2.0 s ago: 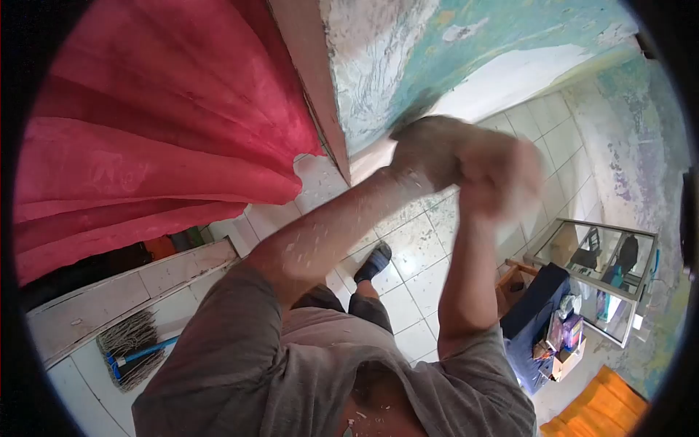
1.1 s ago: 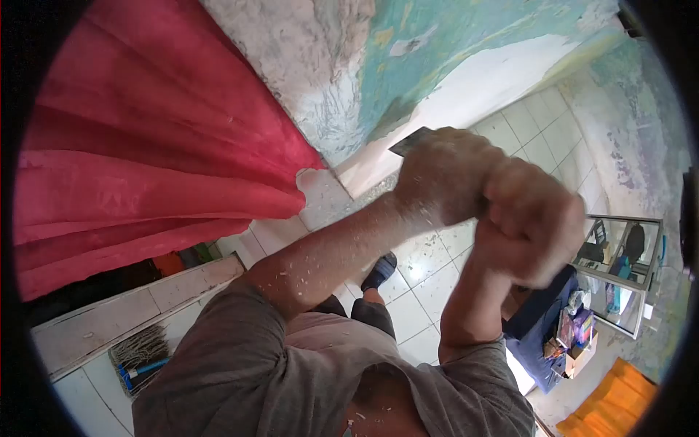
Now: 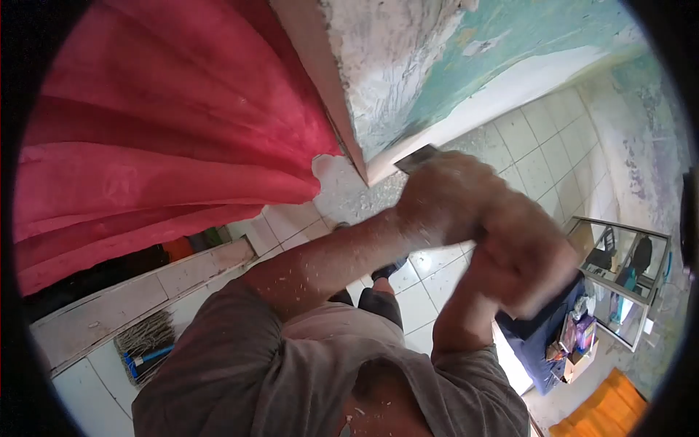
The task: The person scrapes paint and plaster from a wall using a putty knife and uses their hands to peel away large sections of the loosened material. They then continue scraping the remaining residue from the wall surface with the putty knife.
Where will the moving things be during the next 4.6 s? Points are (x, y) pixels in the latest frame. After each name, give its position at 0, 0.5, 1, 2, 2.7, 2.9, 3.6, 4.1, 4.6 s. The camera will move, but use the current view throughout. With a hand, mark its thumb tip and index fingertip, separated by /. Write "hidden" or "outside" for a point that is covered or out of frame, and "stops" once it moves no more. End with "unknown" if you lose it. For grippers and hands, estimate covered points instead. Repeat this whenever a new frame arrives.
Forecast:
metal putty knife: (419, 160) (429, 149) (425, 166) hidden (397, 159) (428, 187) (415, 182) (389, 159) (428, 199)
left hand: (491, 211)/(486, 199) (505, 209)/(498, 197) (495, 214)/(490, 207) (433, 214)/(425, 209) (470, 221)/(463, 211) (483, 246)/(479, 236) (463, 246)/(465, 232) (458, 241)/(455, 236) (466, 246)/(468, 235)
right hand: (542, 230)/(512, 252) (584, 297)/(534, 287) (577, 256)/(537, 273) (458, 203)/(446, 229) (534, 281)/(499, 284) (553, 355)/(510, 345) (512, 365)/(477, 338) (503, 372)/(480, 340) (516, 361)/(487, 346)

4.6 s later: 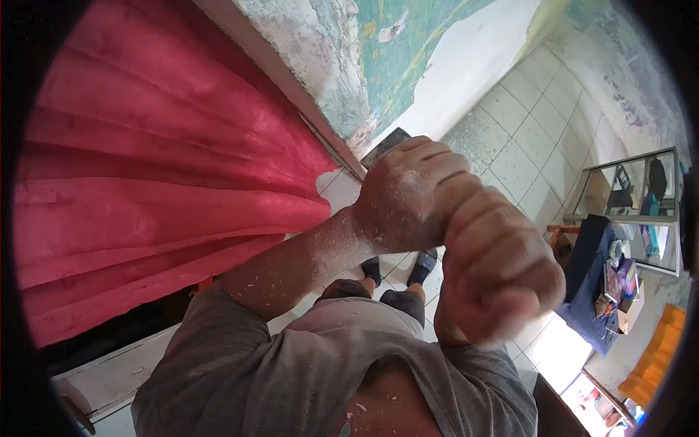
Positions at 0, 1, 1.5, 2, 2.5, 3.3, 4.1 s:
metal putty knife: (388, 149) (427, 223) (387, 197) (368, 215) (359, 217) (381, 197) (380, 198)
left hand: (451, 192)/(447, 181) (401, 258)/(399, 250) (388, 187)/(399, 209) (367, 179)/(381, 217) (358, 180)/(368, 205) (372, 169)/(388, 183) (369, 170)/(391, 179)
right hand: (496, 233)/(475, 244) (431, 268)/(418, 254) (398, 229)/(377, 258) (382, 240)/(354, 260) (373, 240)/(347, 262) (400, 216)/(383, 223) (392, 225)/(375, 235)

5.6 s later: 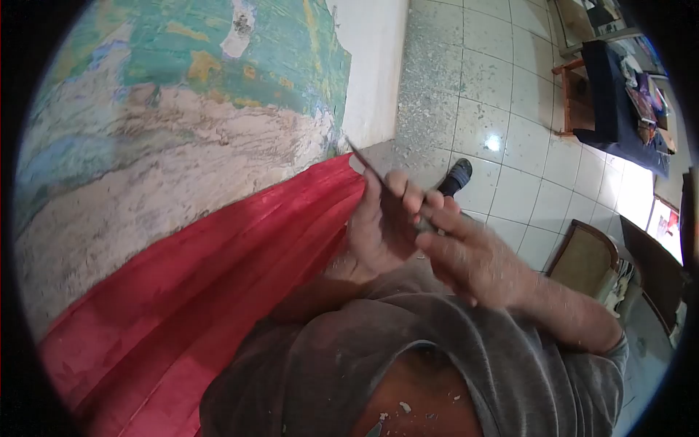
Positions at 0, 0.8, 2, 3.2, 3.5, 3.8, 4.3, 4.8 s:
metal putty knife: (389, 188) (374, 186) (386, 171) (370, 178) (368, 173) (377, 147) (370, 153) (381, 134)
left hand: (356, 163)/(388, 184) (350, 163)/(375, 182) (366, 153)/(384, 168) (355, 164)/(380, 182) (353, 159)/(388, 175) (365, 153)/(419, 160) (364, 170)/(407, 181) (381, 145)/(415, 154)
right hand: (428, 252)/(409, 232) (403, 232)/(398, 225) (399, 207)/(400, 202) (402, 220)/(400, 218) (394, 206)/(383, 177) (411, 192)/(399, 161) (403, 200)/(387, 169) (414, 178)/(399, 157)

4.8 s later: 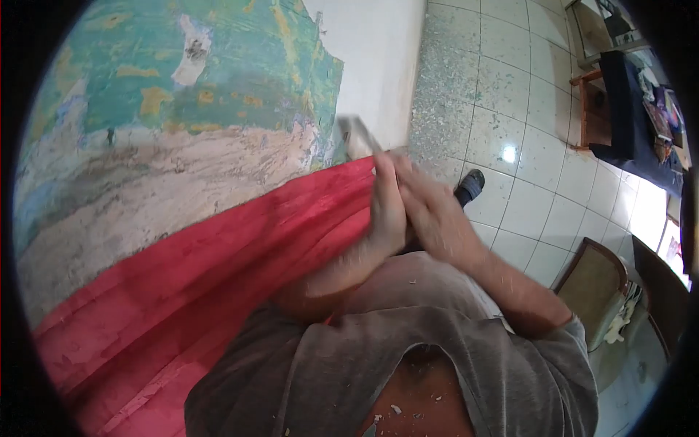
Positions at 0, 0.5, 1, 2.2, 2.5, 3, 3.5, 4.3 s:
metal putty knife: (372, 146) (360, 110) (359, 176) (360, 123) (357, 110) (370, 153) (363, 158) (352, 155)
left hand: (371, 158)/(410, 167) (359, 123)/(391, 141) (351, 186)/(397, 192) (351, 129)/(386, 152) (351, 120)/(378, 139) (367, 160)/(401, 177) (353, 171)/(391, 194) (350, 165)/(381, 192)
right hand: (404, 195)/(390, 171) (395, 158)/(382, 133) (399, 235)/(383, 200) (392, 184)/(378, 155) (391, 166)/(377, 141) (411, 210)/(398, 177) (406, 222)/(390, 187) (394, 215)/(378, 184)

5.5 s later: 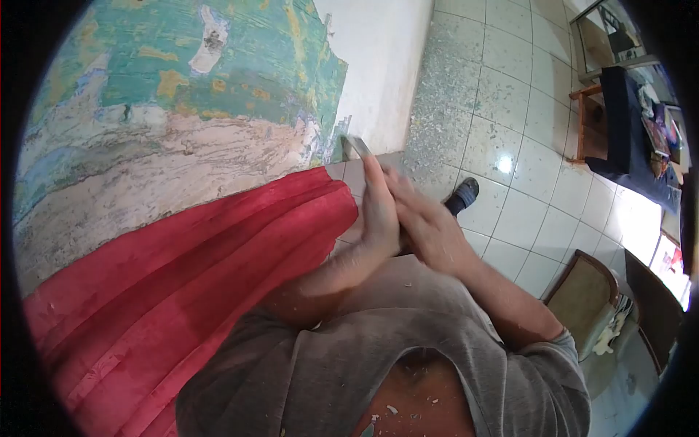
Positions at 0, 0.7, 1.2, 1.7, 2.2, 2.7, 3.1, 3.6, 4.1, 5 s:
metal putty knife: (364, 153) (359, 166) (357, 98) (356, 124) (365, 187) (368, 170) (395, 194) (349, 178) (382, 176) (371, 173)
left hand: (356, 153)/(388, 170) (348, 167)/(386, 189) (360, 109)/(388, 131) (357, 143)/(388, 168) (363, 193)/(384, 215) (379, 173)/(390, 195) (382, 192)/(387, 198) (368, 188)/(364, 183) (392, 187)/(386, 187) (313, 196)/(333, 194)
right hand: (401, 203)/(388, 167) (397, 214)/(384, 177) (402, 163)/(387, 146) (402, 192)/(389, 159) (395, 234)/(384, 205) (390, 217)/(380, 196) (388, 215)/(388, 193) (342, 197)/(343, 190) (370, 197)/(373, 188) (354, 190)/(357, 192)

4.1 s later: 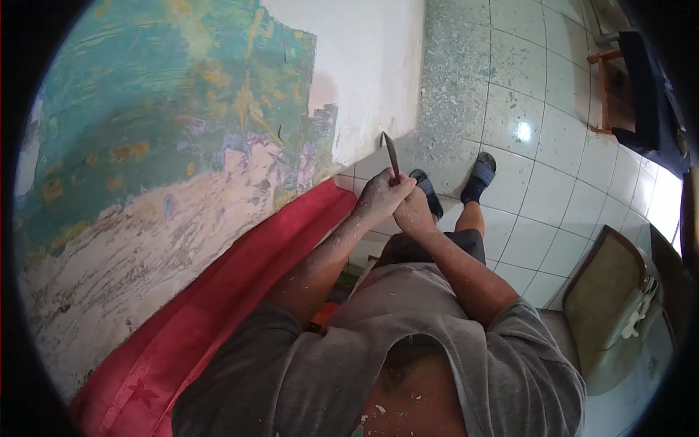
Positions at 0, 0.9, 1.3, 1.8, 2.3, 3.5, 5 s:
metal putty knife: (395, 169) (382, 168) (386, 173) (410, 183) (411, 192) (398, 182) (372, 220)
left hand: (409, 183)/(402, 182) (312, 211)/(337, 201) (325, 209)/(343, 194) (324, 194)/(348, 182) (344, 195)/(366, 185) (414, 183)/(409, 190) (340, 219)/(403, 229)
right hand: (384, 196)/(387, 184) (363, 192)/(367, 193) (368, 201)/(372, 212) (405, 213)/(413, 206) (411, 216)/(418, 202) (397, 213)/(400, 204) (399, 277)/(384, 233)

